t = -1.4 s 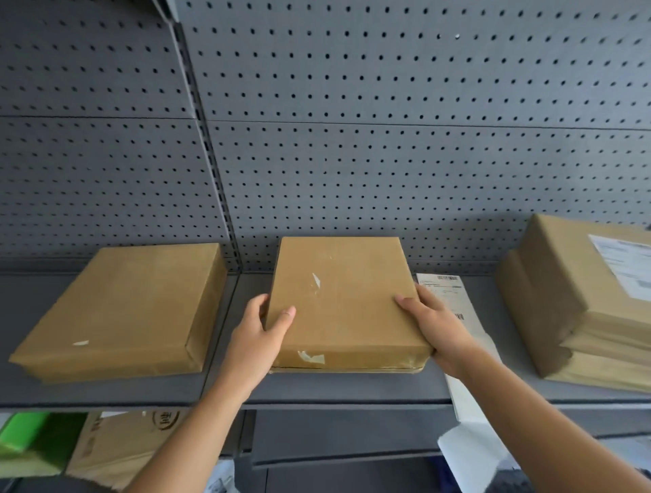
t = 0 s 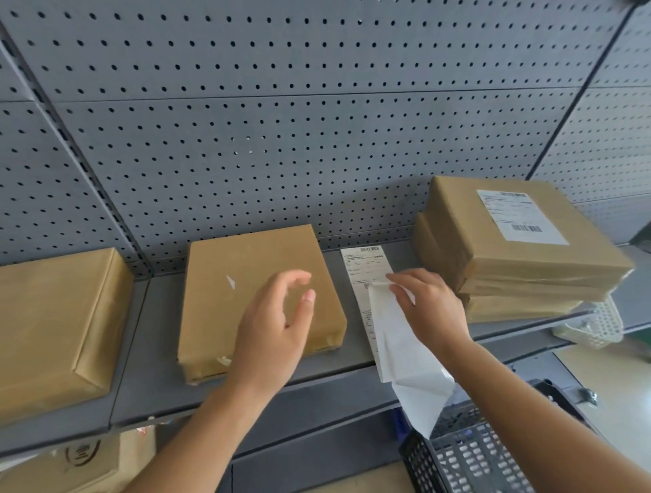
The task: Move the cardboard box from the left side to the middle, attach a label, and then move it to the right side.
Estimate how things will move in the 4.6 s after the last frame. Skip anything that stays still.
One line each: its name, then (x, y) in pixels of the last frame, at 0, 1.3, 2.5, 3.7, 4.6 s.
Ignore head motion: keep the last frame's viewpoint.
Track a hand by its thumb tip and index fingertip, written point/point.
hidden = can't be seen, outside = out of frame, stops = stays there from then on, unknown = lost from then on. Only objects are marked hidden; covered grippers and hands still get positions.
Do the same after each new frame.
white shipping label: hidden (407, 293) (405, 261) (518, 177) (339, 240)
white shipping label: hidden hidden hidden (401, 321) (371, 312)
long white label backing strip: (397, 335) (388, 343) (414, 327) (405, 343) (371, 298)
left hand: (309, 292)/(311, 278) (388, 284)/(399, 283) (392, 272)/(381, 297) (404, 350)/(379, 361) (322, 238)/(339, 235)
right hand: (397, 286)/(390, 278) (396, 282)/(396, 278) (424, 247)/(421, 252) (561, 130)/(546, 132) (351, 269)/(348, 256)

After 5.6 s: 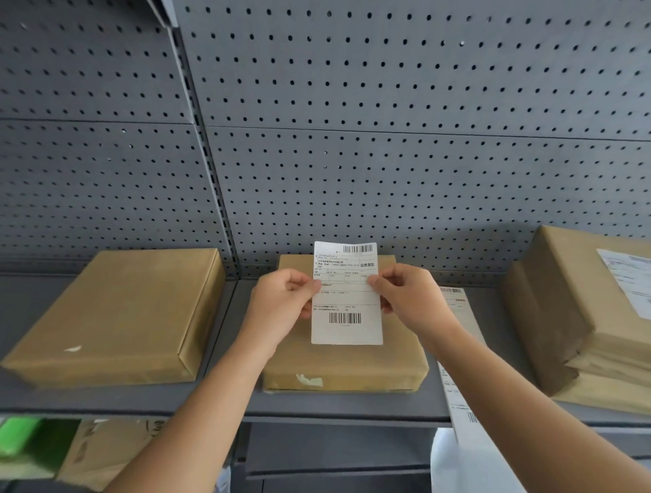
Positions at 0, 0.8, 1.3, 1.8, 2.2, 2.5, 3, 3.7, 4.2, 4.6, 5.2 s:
brown cardboard box with torn tape patch: (344, 351) (344, 351) (344, 351) (344, 351) (344, 351) (344, 351) (344, 351) (344, 351) (344, 351) (351, 321) (592, 220)
white shipping label: (346, 294) (339, 304) (339, 308) (338, 313) (339, 308) (339, 308) (339, 308) (339, 308) (339, 308) (350, 304) (622, 201)
left hand: (315, 282)/(315, 286) (313, 295)/(309, 302) (317, 294)/(309, 287) (333, 290)/(331, 267) (324, 291)/(321, 267) (326, 298)/(324, 270) (323, 316)/(321, 286) (326, 361)/(329, 319) (284, 346)/(257, 317) (297, 339)/(293, 324) (553, 253)/(539, 232)
right hand: (374, 276)/(371, 285) (360, 293)/(364, 296) (363, 295)/(370, 291) (342, 295)/(336, 278) (359, 292)/(356, 273) (348, 301)/(346, 280) (350, 317)/(347, 293) (352, 364)/(346, 330) (399, 345)/(414, 314) (409, 334)/(412, 324) outside

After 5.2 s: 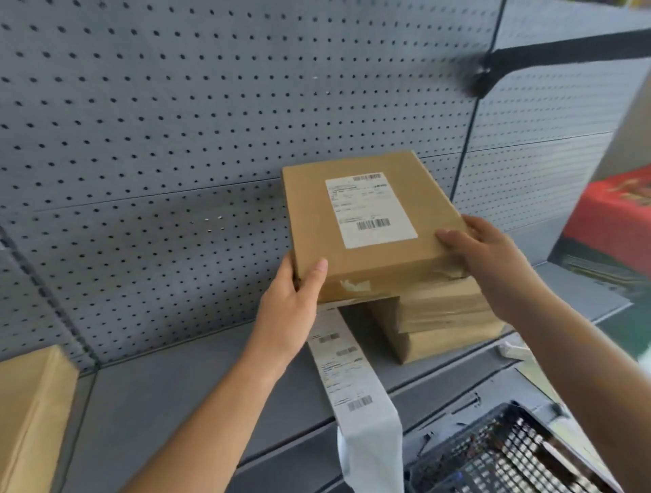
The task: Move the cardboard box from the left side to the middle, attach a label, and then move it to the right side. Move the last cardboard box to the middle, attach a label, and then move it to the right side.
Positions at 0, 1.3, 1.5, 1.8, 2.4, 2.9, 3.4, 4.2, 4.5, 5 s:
brown cardboard box with torn tape patch: (371, 224) (415, 259) stops
brown cardboard box with small white mark: (31, 422) (31, 422) (31, 422) (31, 422) outside outside (132, 371) (209, 375) stops
white shipping label: (369, 209) (428, 228) stops
left hand: (324, 259)/(321, 244) (306, 255)/(286, 240) (159, 279)/(145, 260) outside outside outside (73, 395)/(71, 392) (152, 400)/(144, 398) (140, 404)/(121, 388) (276, 405)/(282, 394)
right hand: (439, 228)/(446, 216) (438, 221)/(430, 204) (317, 241)/(308, 222) (139, 312)/(135, 290) outside/(18, 399) (36, 410)/(56, 388) (222, 332)/(228, 320) (265, 343)/(267, 338) (322, 366)/(325, 345) (354, 408)/(353, 385)

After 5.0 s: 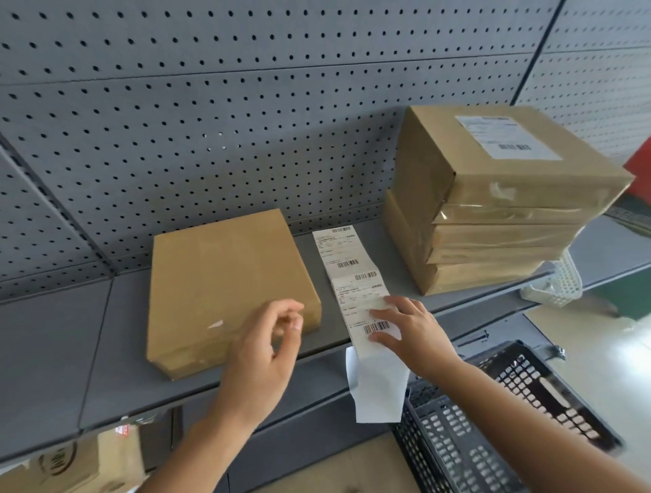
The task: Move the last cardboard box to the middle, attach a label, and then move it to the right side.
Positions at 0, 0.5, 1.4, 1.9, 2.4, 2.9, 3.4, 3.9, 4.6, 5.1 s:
white shipping label: (364, 303) (364, 303) (361, 279) (363, 275) (365, 278) (386, 251) (404, 195) (444, 139) (310, 221) (250, 252)
long white label backing strip: (366, 325) (368, 332) (374, 334) (374, 328) (371, 330) (374, 322) (370, 310) (370, 315) (358, 278) (358, 278)
left hand: (295, 322)/(302, 313) (347, 348)/(350, 353) (356, 302)/(361, 296) (360, 299)/(366, 290) (356, 300)/(362, 288) (352, 314)/(355, 301) (348, 323)/(352, 317) (350, 333)/(351, 325) (292, 227)/(321, 238) (226, 252)/(239, 247)
right hand: (371, 333)/(371, 312) (373, 361)/(364, 319) (373, 309)/(367, 286) (364, 283)/(365, 284) (357, 288)/(360, 285) (401, 216)/(400, 219) (440, 134)/(428, 136) (504, 72)/(488, 67) (324, 249)/(317, 246) (287, 234)/(281, 226)

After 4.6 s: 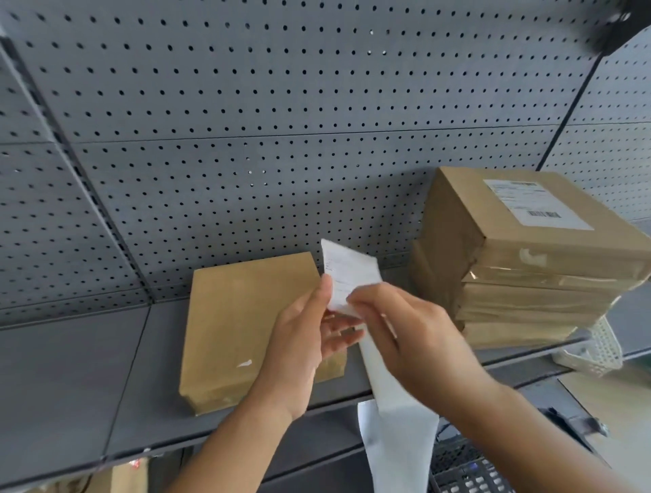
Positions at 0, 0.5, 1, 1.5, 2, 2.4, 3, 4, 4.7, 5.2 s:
white shipping label: (349, 276) (286, 298) (248, 293) (256, 298) (257, 304) stops
left hand: (332, 280)/(357, 291) (266, 296)/(278, 292) (222, 294)/(234, 300) (234, 297)/(231, 300) (234, 306)/(231, 311) (234, 298)/(225, 287) (247, 295)/(245, 270) (238, 319)/(238, 291) (240, 356)/(241, 318) (200, 359)/(179, 329)
right hand: (362, 306)/(355, 301) (324, 284)/(318, 276) (284, 279)/(281, 291) (283, 286)/(284, 293) (285, 295)/(290, 299) (289, 287)/(291, 287) (260, 294)/(257, 274) (285, 310)/(280, 288) (272, 360)/(266, 329) (316, 338)/(332, 304)

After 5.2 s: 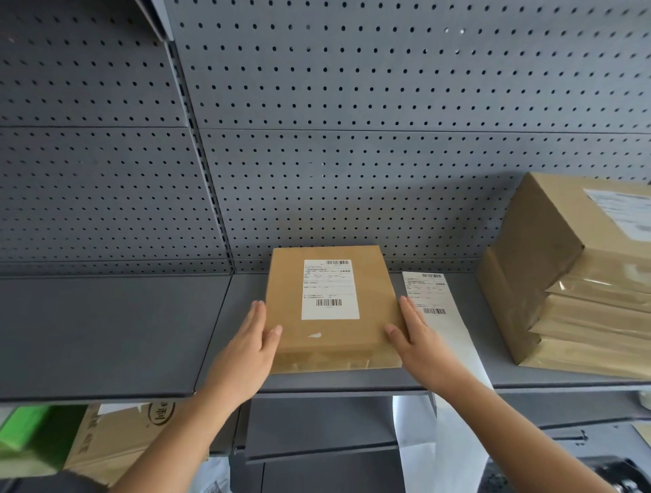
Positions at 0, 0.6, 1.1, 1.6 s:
brown cardboard box with small white mark: (332, 307) (400, 213) outside outside
white shipping label: (330, 290) (407, 184) outside outside
left hand: (280, 323)/(262, 296) (335, 233)/(339, 217) (606, 147)/(595, 145) outside/(632, 175)
right hand: (383, 324)/(398, 296) (503, 227)/(501, 219) outside outside

